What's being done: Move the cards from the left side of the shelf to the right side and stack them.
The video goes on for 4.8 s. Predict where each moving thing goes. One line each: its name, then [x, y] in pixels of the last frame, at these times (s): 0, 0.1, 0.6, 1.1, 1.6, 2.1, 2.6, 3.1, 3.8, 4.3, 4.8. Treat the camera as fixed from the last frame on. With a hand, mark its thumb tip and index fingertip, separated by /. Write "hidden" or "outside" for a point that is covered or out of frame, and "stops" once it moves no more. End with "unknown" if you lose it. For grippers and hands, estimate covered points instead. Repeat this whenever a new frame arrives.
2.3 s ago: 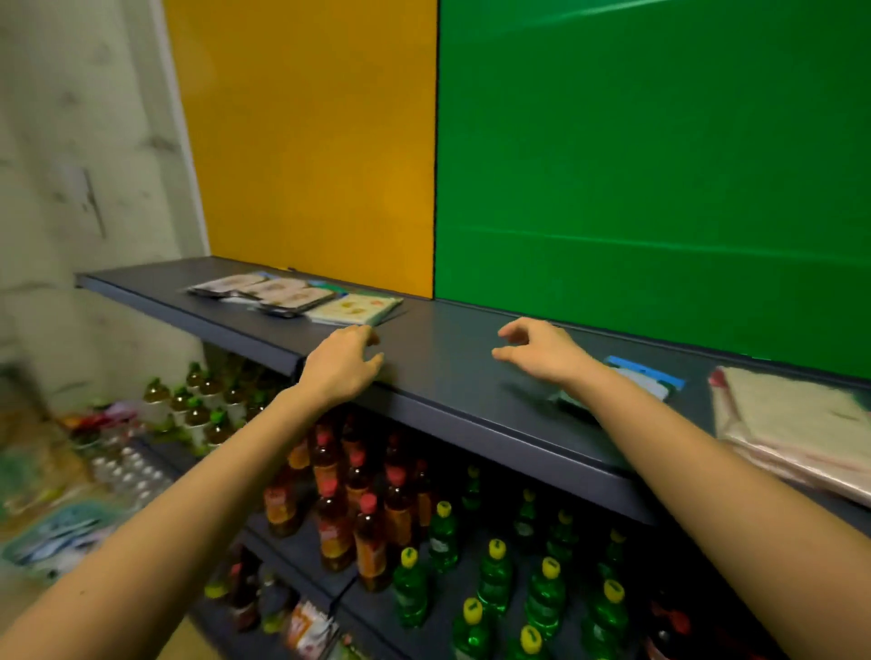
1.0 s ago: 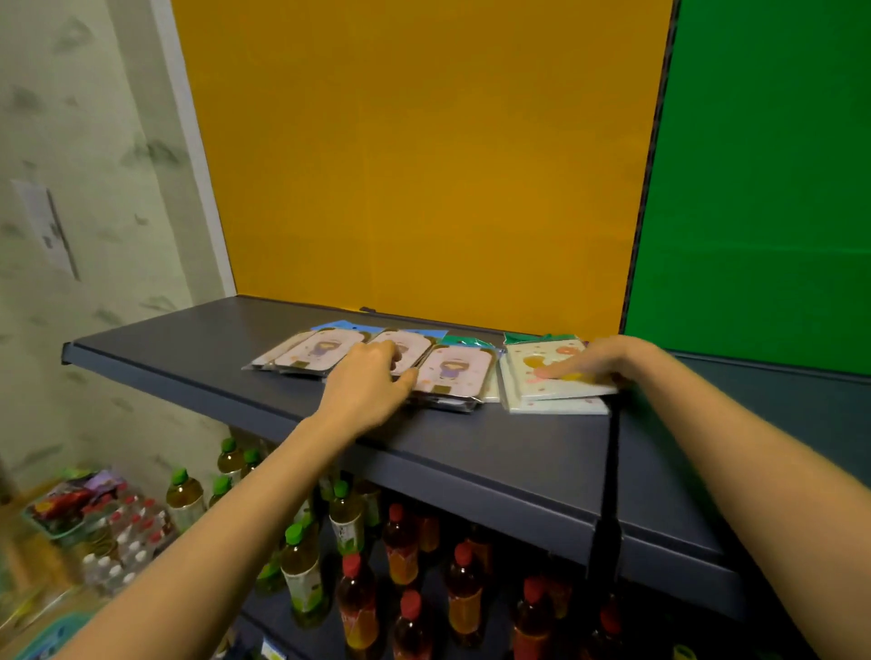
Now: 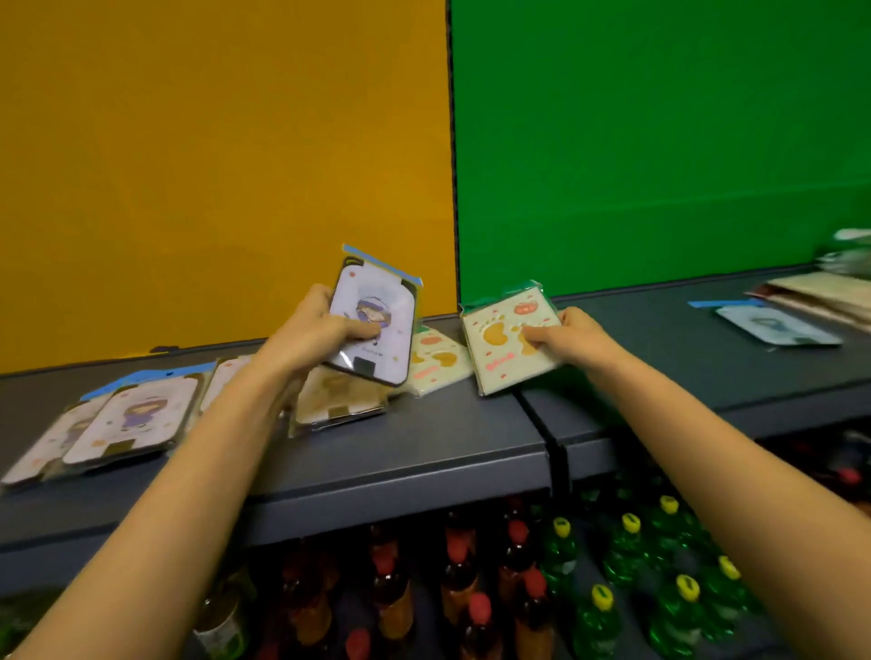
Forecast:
cream footprint-print square pack: [512, 340] [553, 341] [818, 326] outside outside [652, 322] [631, 336] stops
cream footprint-print square pack: [438, 361] [438, 361] [438, 361] [438, 361] [438, 361] [438, 361] [438, 361] [438, 361] [422, 348] [454, 339] [551, 329]
lilac cartoon girl card pack: [373, 320] [416, 308] [655, 327] [783, 307] [765, 319] [774, 319] stops
lilac cartoon girl card pack: [338, 395] [338, 395] [338, 395] [338, 395] [338, 395] [338, 395] [338, 395] [338, 395] [338, 395] [349, 380] [363, 362]
left hand: [378, 328]/[362, 307] [416, 315]/[415, 304] [635, 333]/[638, 325] [763, 310]/[754, 308] [744, 314]/[692, 301] [608, 290]/[589, 292] [562, 396]/[529, 395] [350, 476]/[315, 480] [283, 375]/[256, 391] [393, 387]/[318, 381] [378, 365]/[337, 348]
right hand: [522, 333]/[535, 333] [564, 332]/[580, 331] [831, 320]/[839, 321] outside outside [707, 303]/[690, 313] [649, 346]/[625, 336] [474, 370]/[473, 349] [409, 384]/[420, 343] [456, 335]/[479, 326] [565, 324]/[584, 318]

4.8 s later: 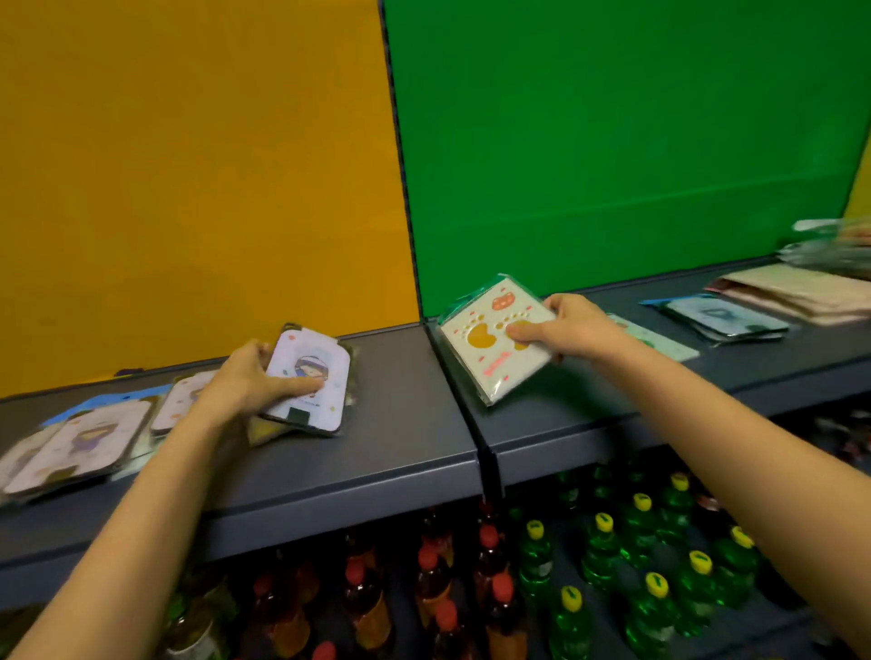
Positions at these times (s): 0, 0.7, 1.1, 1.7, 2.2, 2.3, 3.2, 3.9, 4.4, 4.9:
cream footprint-print square pack: [497, 337] [594, 342] stops
cream footprint-print square pack: hidden [280, 392] [280, 392] [280, 392] [280, 392] [282, 396] [358, 382] [505, 327] [717, 269] [833, 254]
lilac cartoon girl card pack: [309, 378] [622, 294] [718, 303] [731, 315] stops
lilac cartoon girl card pack: [186, 400] [186, 400] [186, 400] [186, 400] [186, 400] [186, 400] [243, 395] [344, 327] [604, 305] [703, 286]
left hand: [323, 381]/[286, 366] [607, 298]/[607, 297] [715, 304]/[695, 307] [450, 365]/[424, 364] [115, 426]/[94, 421] [97, 419]/[80, 415] [260, 398]/[209, 381] [334, 326]/[334, 327] [579, 311]/[582, 302] [681, 294]/[678, 289]
right hand: [503, 333]/[524, 326] [727, 294]/[723, 276] [810, 275]/[801, 270] [586, 340]/[572, 328] [264, 404]/[330, 374] [235, 408]/[321, 370] [318, 389]/[383, 360] [506, 323]/[534, 307] [735, 265]/[762, 248] [854, 252]/[854, 251]

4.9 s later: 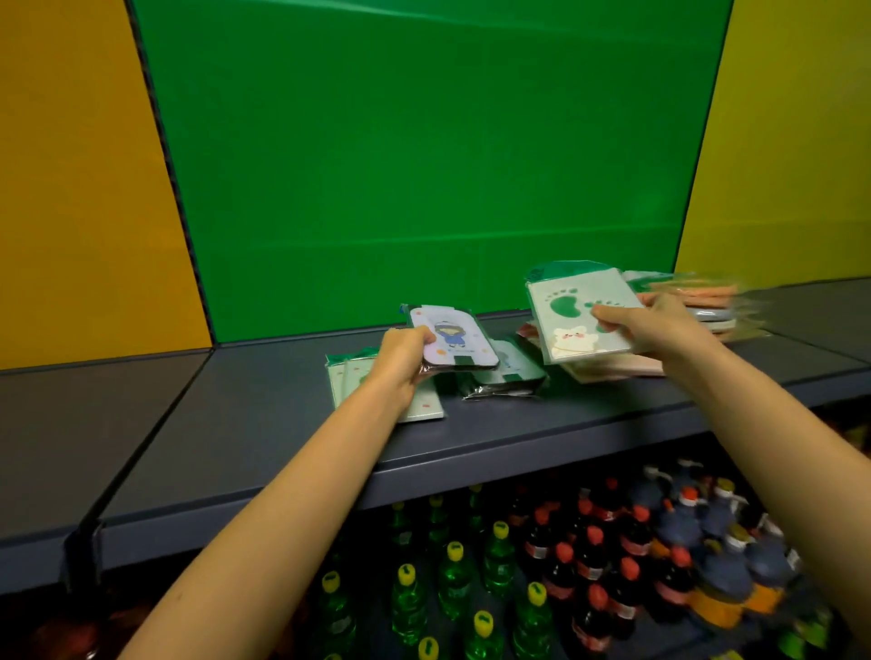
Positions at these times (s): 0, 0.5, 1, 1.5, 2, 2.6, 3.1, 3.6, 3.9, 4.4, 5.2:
cream footprint-print square pack: [582, 313] [391, 364] [382, 390] stops
cream footprint-print square pack: hidden hidden hidden hidden hidden hidden outside outside outside outside [377, 366]
lilac cartoon girl card pack: [452, 336] [294, 312] [466, 335] [487, 365] stops
lilac cartoon girl card pack: outside outside outside outside outside outside outside outside outside outside [234, 369]
left hand: [434, 343]/[441, 335] [275, 316]/[276, 314] [452, 339]/[458, 337] [354, 337]/[342, 326] outside outside outside outside outside outside [218, 374]/[226, 369]
right hand: [589, 314]/[602, 311] [416, 360]/[419, 354] [527, 330]/[536, 327] [421, 339]/[424, 321] outside outside outside outside outside [53, 358]/[33, 383] [402, 348]/[415, 361]

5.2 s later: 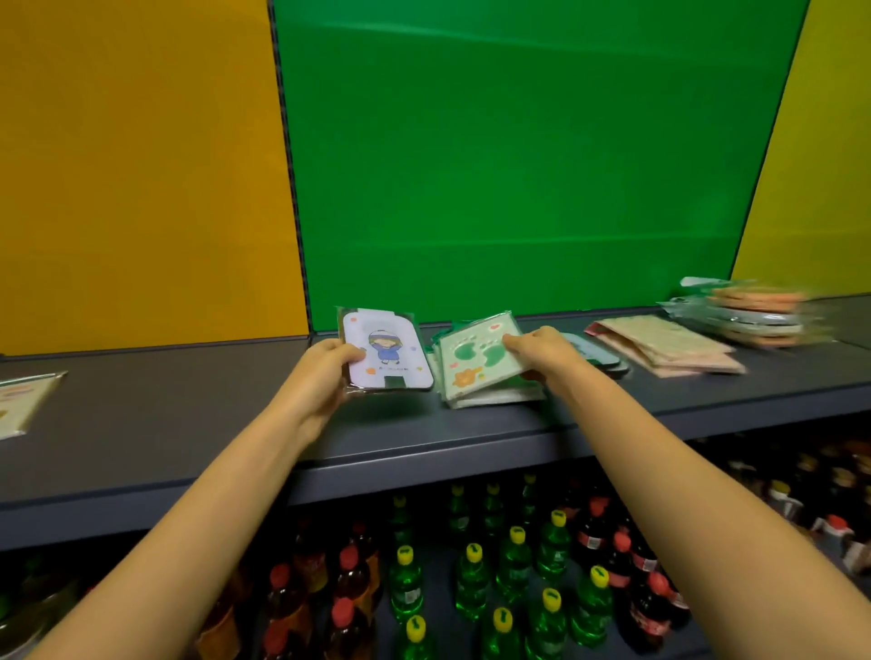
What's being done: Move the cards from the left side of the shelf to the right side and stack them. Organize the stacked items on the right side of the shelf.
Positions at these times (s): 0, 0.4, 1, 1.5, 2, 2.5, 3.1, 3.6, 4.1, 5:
cream footprint-print square pack: [482, 354] [477, 374] [477, 374] [477, 374] [477, 374] [477, 374] [477, 374] [477, 374] [477, 374] hidden
cream footprint-print square pack: [24, 401] [24, 401] [24, 401] [24, 401] [24, 401] [24, 401] outside outside [117, 398] [477, 359]
lilac cartoon girl card pack: [385, 348] [461, 330] [569, 339] [575, 348] stops
lilac cartoon girl card pack: outside outside outside outside outside outside outside outside outside [369, 333]
left hand: [362, 353]/[371, 349] [444, 334]/[457, 336] [556, 336]/[563, 339] [388, 352]/[369, 347] outside outside outside outside outside [336, 348]/[354, 340]
right hand: [501, 339]/[507, 352] [539, 331]/[549, 341] [627, 319]/[622, 323] [470, 341]/[463, 341] [141, 411]/[152, 408] outside/[25, 411] outside/[18, 397] outside/[28, 403] [81, 404]/[97, 404] [475, 358]/[490, 364]

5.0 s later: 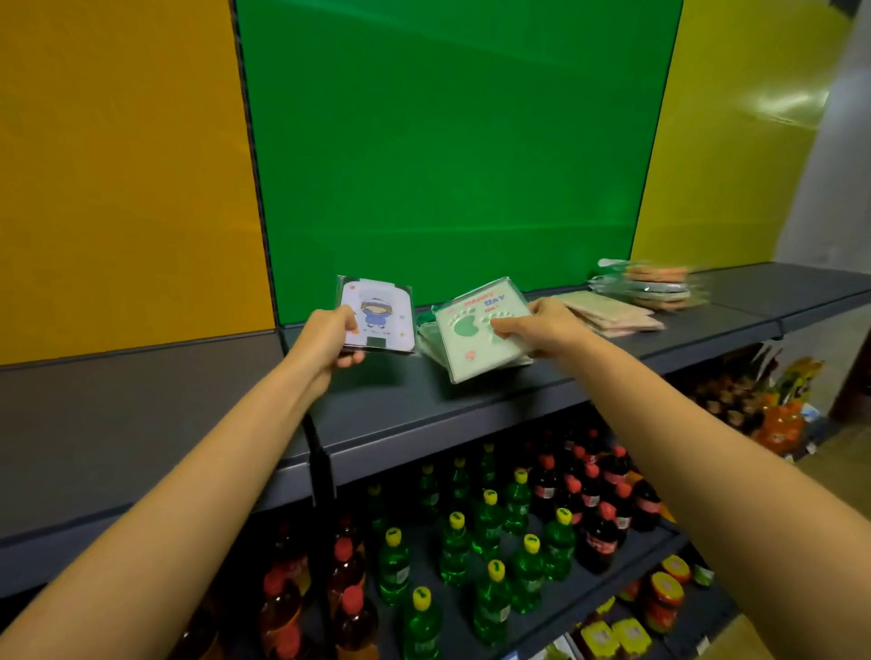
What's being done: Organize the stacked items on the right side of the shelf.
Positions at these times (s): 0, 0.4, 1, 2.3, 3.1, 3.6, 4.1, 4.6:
cream footprint-print square pack: [485, 329] [473, 343] [468, 344] [468, 344] [405, 342] stops
lilac cartoon girl card pack: [377, 314] [420, 278] [526, 294] [533, 312] stops
left hand: [350, 330]/[362, 322] [398, 287]/[411, 285] [515, 298]/[522, 297] [441, 323]/[419, 323] [400, 318]/[372, 334] [416, 385]/[374, 336] [407, 386]/[371, 339] [418, 369]/[392, 329]
right hand: [487, 328]/[499, 332] [486, 326]/[512, 314] [570, 288]/[574, 299] [497, 325]/[490, 316] [437, 326]/[425, 320] [447, 382]/[426, 326] [445, 376]/[423, 325] [444, 371]/[420, 333]

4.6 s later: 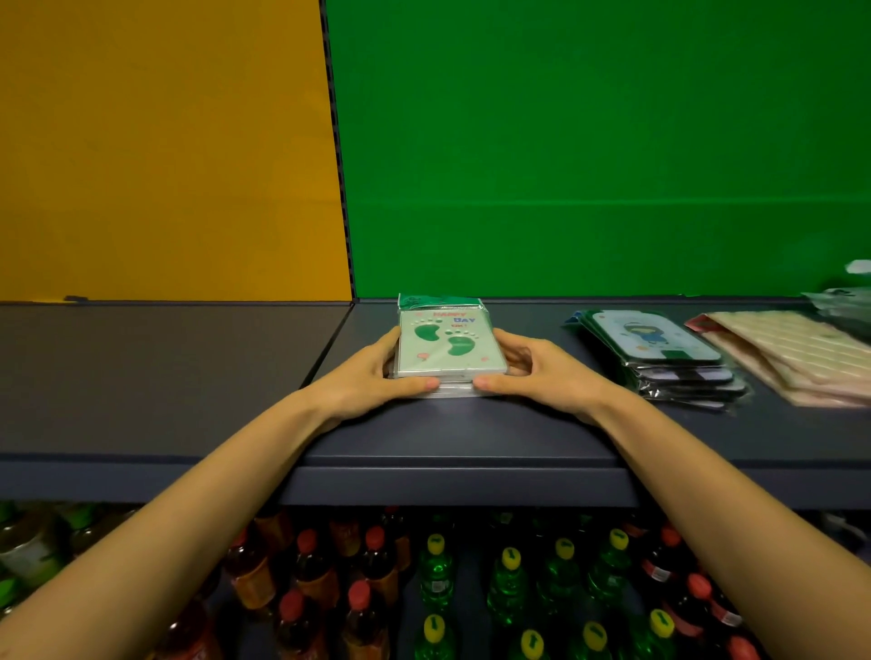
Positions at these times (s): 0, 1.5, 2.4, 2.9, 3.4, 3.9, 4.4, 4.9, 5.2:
lilac cartoon girl card pack: [651, 335] [651, 335] [653, 335] [652, 333] [641, 330] [635, 328] [638, 330] [639, 328] [627, 327]
left hand: [437, 385]/[430, 327] [449, 394]/[412, 318] [619, 333]/[622, 328] [614, 326]/[590, 319] [608, 321]/[595, 315] [630, 392]/[610, 320] [641, 380]/[597, 318] [634, 371]/[587, 315] [613, 378]/[623, 334]
right hand: [478, 393]/[473, 336] [460, 391]/[484, 326] [715, 311]/[670, 338] [701, 298]/[674, 325] [684, 295]/[646, 321] [652, 388]/[650, 314] [653, 383]/[641, 319] [644, 381]/[631, 325] [620, 377]/[617, 326]

